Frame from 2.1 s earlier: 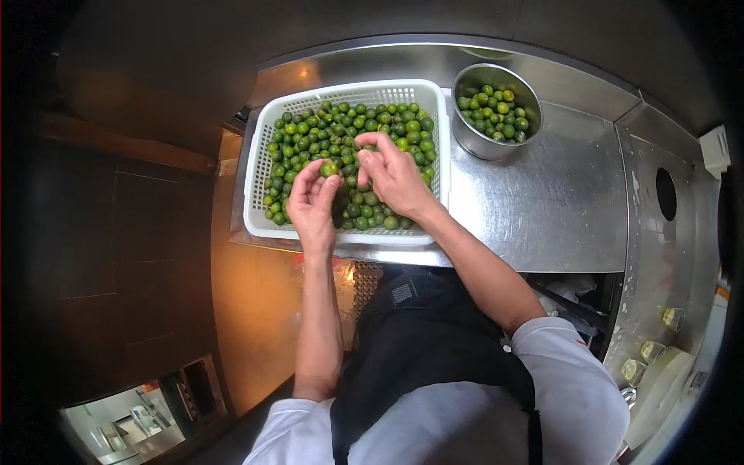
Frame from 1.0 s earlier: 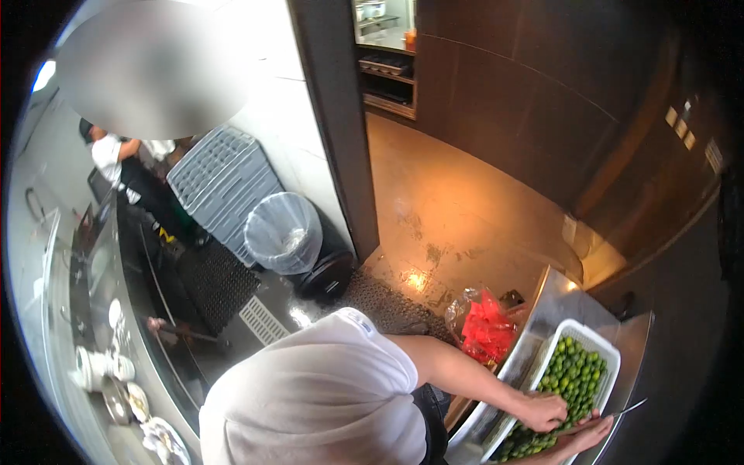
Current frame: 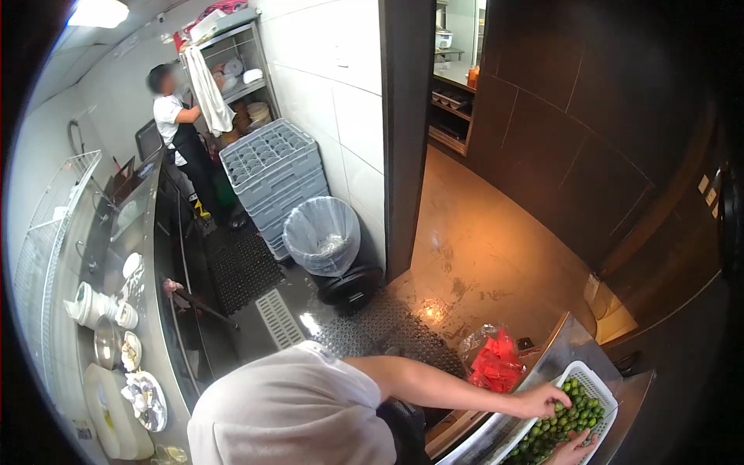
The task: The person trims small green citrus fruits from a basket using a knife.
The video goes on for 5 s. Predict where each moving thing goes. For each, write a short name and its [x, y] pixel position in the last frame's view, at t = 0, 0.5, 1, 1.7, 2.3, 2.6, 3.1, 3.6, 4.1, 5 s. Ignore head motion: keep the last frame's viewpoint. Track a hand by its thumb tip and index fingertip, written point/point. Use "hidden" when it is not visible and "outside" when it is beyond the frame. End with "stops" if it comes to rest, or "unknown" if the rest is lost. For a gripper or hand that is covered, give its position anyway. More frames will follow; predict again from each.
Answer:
small knife with pale handle: hidden hidden hidden hidden hidden hidden hidden [576, 448] [560, 451] [561, 460]
left hand: [551, 414]/[566, 407] [333, 346]/[329, 345] [287, 347]/[285, 348] [283, 355]/[282, 356] [301, 348]/[298, 346] [314, 349]/[311, 350] [457, 330]/[456, 331] [562, 439]/[575, 429] [559, 440]/[567, 434] [558, 436]/[570, 434]
right hand: [587, 430]/[591, 438] [584, 430]/[588, 437] [583, 429]/[586, 437] [585, 431]/[586, 438] [590, 428]/[586, 432] [589, 430]/[584, 434] [592, 431]/[600, 432] [572, 452]/[577, 456] [552, 455]/[567, 458] [557, 462]/[560, 464]

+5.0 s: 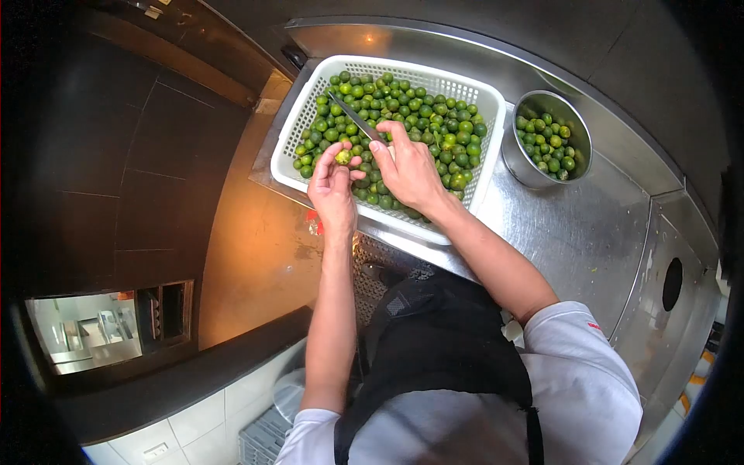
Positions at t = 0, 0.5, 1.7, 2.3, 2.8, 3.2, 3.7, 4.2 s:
small knife with pale handle: [375, 136] [375, 136] [375, 136] [377, 135] [353, 165] [353, 165] [354, 164] [361, 161]
left hand: [343, 165]/[339, 143] [336, 166]/[336, 147] [340, 180]/[346, 157] [304, 167]/[340, 156] [340, 163]/[334, 147] [340, 163]/[334, 147] [338, 163]/[335, 150] [344, 161]/[343, 150]
right hand: [377, 146]/[384, 130] [375, 145]/[384, 129] [376, 146]/[385, 128] [379, 143]/[387, 127] [359, 175]/[359, 146] [359, 175]/[359, 148] [361, 172]/[362, 147] [368, 167]/[368, 146]

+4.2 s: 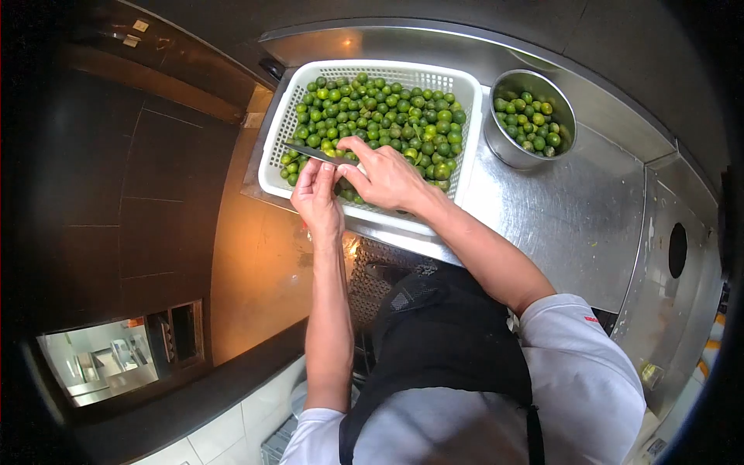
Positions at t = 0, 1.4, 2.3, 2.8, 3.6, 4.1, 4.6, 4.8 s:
small knife with pale handle: [341, 163] [366, 137] [431, 101] [415, 107] [366, 157] [363, 156] [366, 152] [363, 147]
small yellow-green citrus fruit: [329, 156] [318, 111] hidden hidden hidden hidden hidden hidden
small green citrus fruit: hidden hidden hidden [363, 136] [356, 145] [351, 148] [354, 148] [357, 149]
left hand: [325, 164]/[323, 154] [320, 119]/[300, 97] [375, 142]/[377, 130] [360, 139]/[362, 126] [346, 150]/[347, 137] [342, 152]/[341, 140] [343, 152]/[341, 140] [352, 154]/[349, 143]
right hand: [348, 168]/[346, 147] [369, 142]/[382, 133] [431, 97]/[426, 93] [416, 109]/[411, 106] [368, 167]/[368, 139] [367, 166]/[369, 141] [374, 161]/[373, 144] [369, 152]/[365, 137]

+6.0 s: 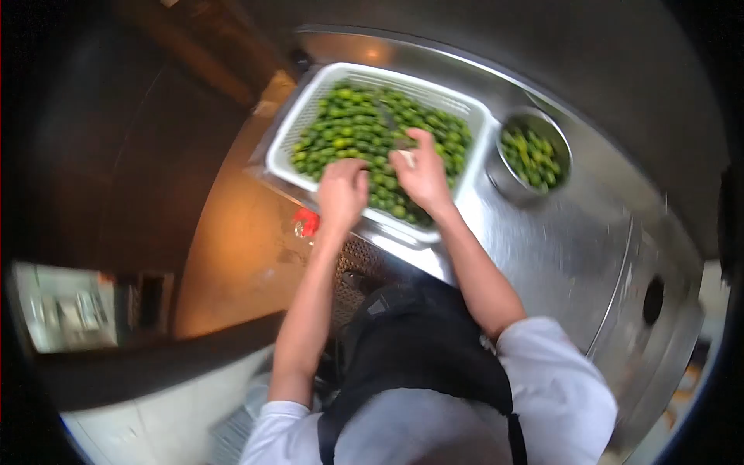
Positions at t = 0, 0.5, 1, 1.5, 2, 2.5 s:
small knife with pale handle: [398, 139] [363, 140] [318, 142] [372, 125] [352, 153] [356, 154]
left hand: [361, 172]/[362, 162] [364, 178]/[359, 172] [368, 166]/[367, 161] [347, 149]/[349, 134] [343, 153]/[344, 139] [344, 152]/[347, 141]
right hand: [395, 151]/[412, 134] [198, 296]/[184, 277] [315, 154]/[313, 134] [374, 136]/[380, 116] [359, 163]/[360, 145] [363, 162]/[361, 146]

